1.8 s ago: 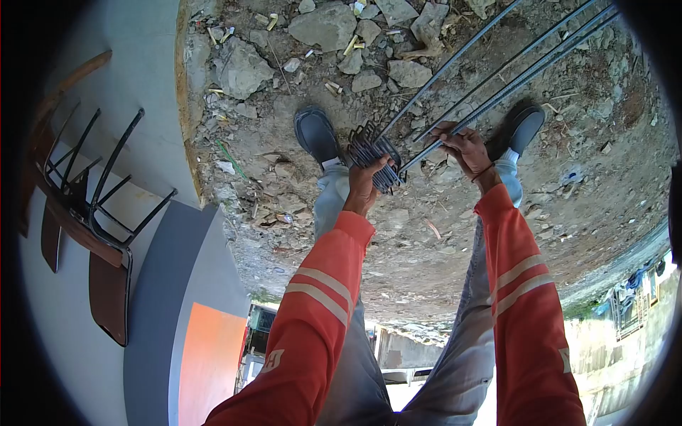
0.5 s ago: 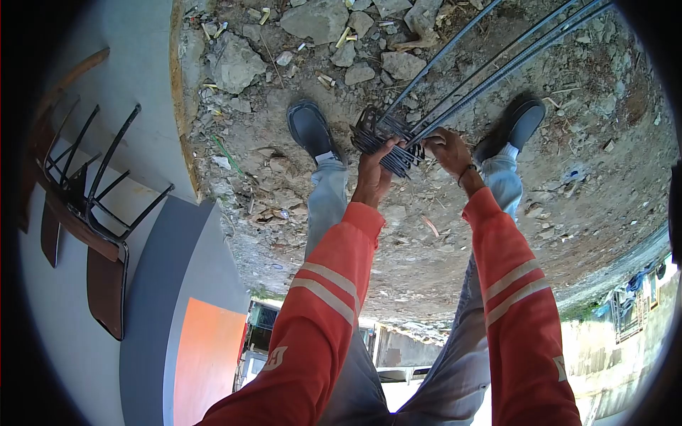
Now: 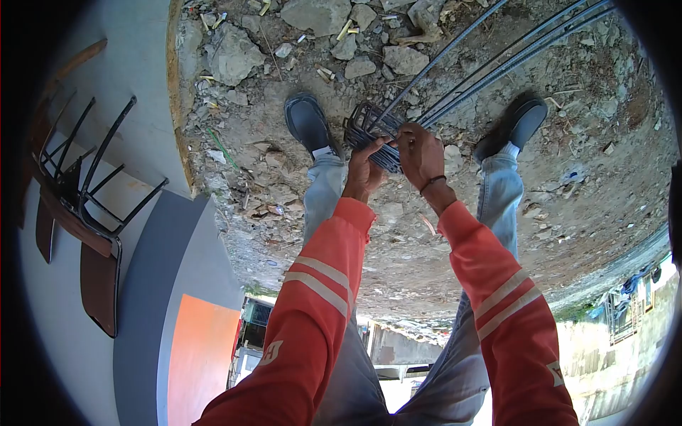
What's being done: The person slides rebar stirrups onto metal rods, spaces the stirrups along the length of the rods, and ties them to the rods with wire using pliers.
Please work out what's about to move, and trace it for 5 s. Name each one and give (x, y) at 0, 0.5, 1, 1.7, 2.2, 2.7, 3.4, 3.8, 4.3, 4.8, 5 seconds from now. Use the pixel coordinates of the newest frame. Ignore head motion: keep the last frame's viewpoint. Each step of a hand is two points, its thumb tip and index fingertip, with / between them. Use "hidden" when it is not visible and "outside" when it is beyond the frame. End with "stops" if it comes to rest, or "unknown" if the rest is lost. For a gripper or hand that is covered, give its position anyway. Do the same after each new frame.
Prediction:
bundle of rebar stirrups: (375, 136) (382, 141) (385, 140) (420, 111) (509, 59) hidden hidden hidden hidden hidden hidden
bunch of long steel rods: (497, 59) (494, 62) (496, 69) (511, 56) (572, 25) hidden hidden hidden hidden hidden hidden
left hand: (382, 142)/(381, 135) (387, 142)/(388, 133) (387, 144)/(386, 138) (432, 111)/(430, 98) (528, 52)/(523, 45) unknown
right hand: (398, 134)/(404, 133) (401, 105)/(402, 120) (427, 123)/(424, 123) (456, 125)/(460, 117) (520, 96)/(527, 98) (631, 173)/(624, 166) unknown

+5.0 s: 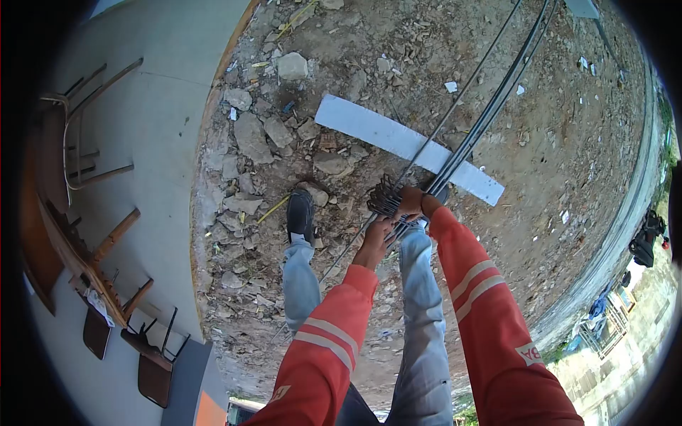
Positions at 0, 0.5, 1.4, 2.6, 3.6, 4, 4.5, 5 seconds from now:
bundle of rebar stirrups: (390, 202) (393, 196) (400, 200) (459, 163) (469, 96) (464, 100) (473, 102) (475, 104)
bunch of long steel rods: (469, 133) (453, 150) (451, 150) (479, 133) (491, 89) (492, 84) (493, 82) (495, 72)
left hand: (392, 226)/(393, 216) (383, 243)/(373, 230) (381, 238)/(388, 228) (392, 245)/(405, 248) (373, 202)/(364, 203) (401, 213)/(409, 210) (414, 222)/(418, 217) (416, 219)/(426, 215)
right hand: (393, 224)/(399, 207) (391, 219)/(396, 207) (398, 218)/(407, 204) (456, 181)/(460, 174) (463, 106)/(468, 95) (459, 108)/(467, 105) (469, 113)/(480, 104) (493, 96)/(492, 87)

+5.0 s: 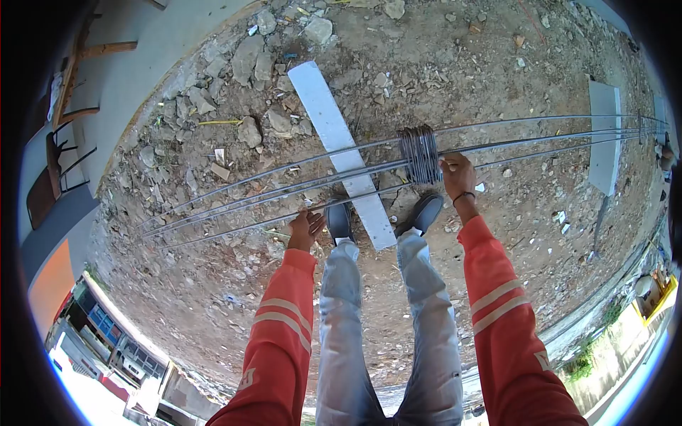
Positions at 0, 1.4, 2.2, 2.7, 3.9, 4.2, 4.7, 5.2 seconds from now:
bundle of rebar stirrups: (420, 155) (435, 153) (594, 125) (597, 131) (619, 128) (615, 127) stops
bunch of long steel rods: (464, 150) (567, 135) (607, 131) (604, 133) (625, 133) (622, 132) (616, 131) (616, 132)
single rectangular rebar stirrup: hidden (570, 124) (593, 127) (604, 125) (617, 128) (626, 126) stops
long-handled metal pliers: hidden (638, 126) (638, 126) (638, 126) (638, 126) (638, 126) (635, 121) (629, 150)
left hand: (304, 210)/(314, 213) (466, 143)/(459, 143) (597, 128)/(594, 127) (600, 125)/(597, 127) (622, 123)/(620, 126) (619, 124)/(617, 126) stops
right hand: (441, 161)/(446, 154) (585, 139)/(591, 138) (610, 136)/(609, 135) (620, 133)/(619, 131) (634, 136)/(632, 136) (638, 133)/(637, 133) (639, 133)/(641, 128) (634, 155)/(636, 153)

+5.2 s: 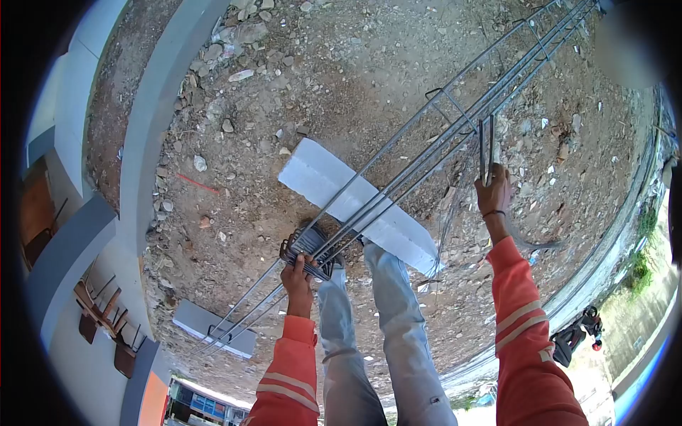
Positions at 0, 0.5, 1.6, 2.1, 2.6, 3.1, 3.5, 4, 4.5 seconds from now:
bunch of long steel rods: (378, 197) (392, 184) (410, 172) stops
single rectangular rebar stirrup: (452, 111) (449, 110) (507, 59) stops
long-handled metal pliers: (486, 151) (463, 190) stops
right hand: (481, 181)/(492, 166) (473, 127)/(477, 121) (526, 70)/(532, 73) (524, 79)/(527, 79) (529, 71)/(534, 73) (533, 80)/(533, 73) (533, 79)/(534, 75) (529, 83)/(532, 81) (528, 83)/(531, 81)

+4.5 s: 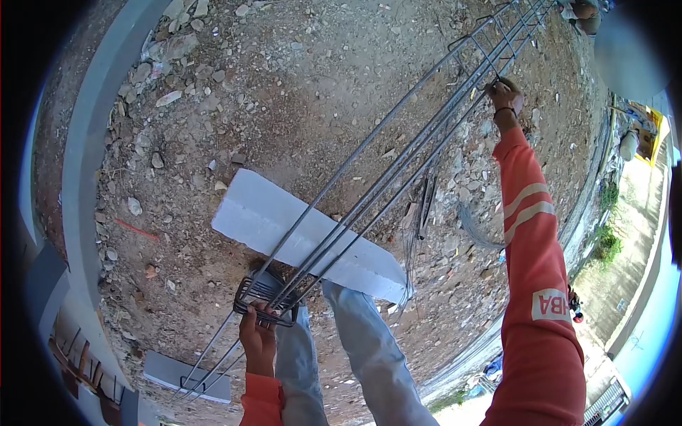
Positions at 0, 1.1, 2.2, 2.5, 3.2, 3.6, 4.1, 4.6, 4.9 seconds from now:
bundle of rebar stirrups: (266, 298) (268, 296) (268, 303) (266, 308) (263, 316) (264, 314) (268, 306) stops
bunch of long steel rods: (365, 196) (368, 197) (324, 244) (317, 256) (325, 247) (339, 227) (344, 215) (347, 212) (348, 210)
single rectangular rebar stirrup: hidden hidden hidden (281, 295) (356, 189) (396, 137) (419, 106) (418, 105) (422, 97)
left hand: (247, 310)/(253, 304) (248, 305)/(253, 301) (261, 304)/(260, 299) (266, 311)/(267, 305) (258, 323)/(259, 317) (256, 319)/(257, 313) (258, 314)/(259, 308) stops
right hand: (495, 82)/(497, 79) (497, 85)/(501, 82) (301, 303)/(296, 291) (295, 311)/(293, 304) (387, 208)/(384, 203) (426, 156)/(426, 150) (447, 121)/(445, 118) (448, 119)/(446, 117) (457, 109)/(455, 108)

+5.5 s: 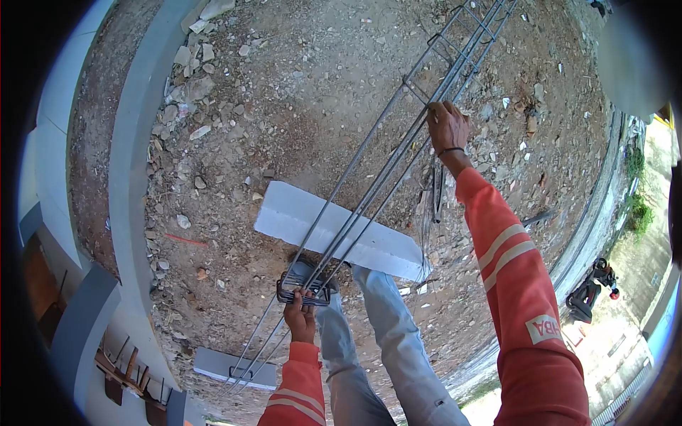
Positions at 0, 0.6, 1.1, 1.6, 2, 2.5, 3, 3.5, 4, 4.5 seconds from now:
bunch of long steel rods: (361, 204) (361, 205) (362, 205) (362, 205) (362, 204) (363, 206) (361, 205) (360, 207) (340, 237) (335, 249)
single rectangular rebar stirrup: (419, 93) (418, 98) (421, 97) (420, 96) (420, 96) (420, 96) (420, 96) (419, 91) (402, 120) (402, 120)
right hand: (432, 111)/(433, 108) (448, 116)/(445, 111) (446, 108)/(445, 106) (469, 65)/(467, 52) (465, 64)/(463, 58) (473, 68)/(467, 60) (451, 80)/(454, 73) (435, 104)/(436, 103) (320, 297)/(320, 281) (320, 288)/(319, 284)

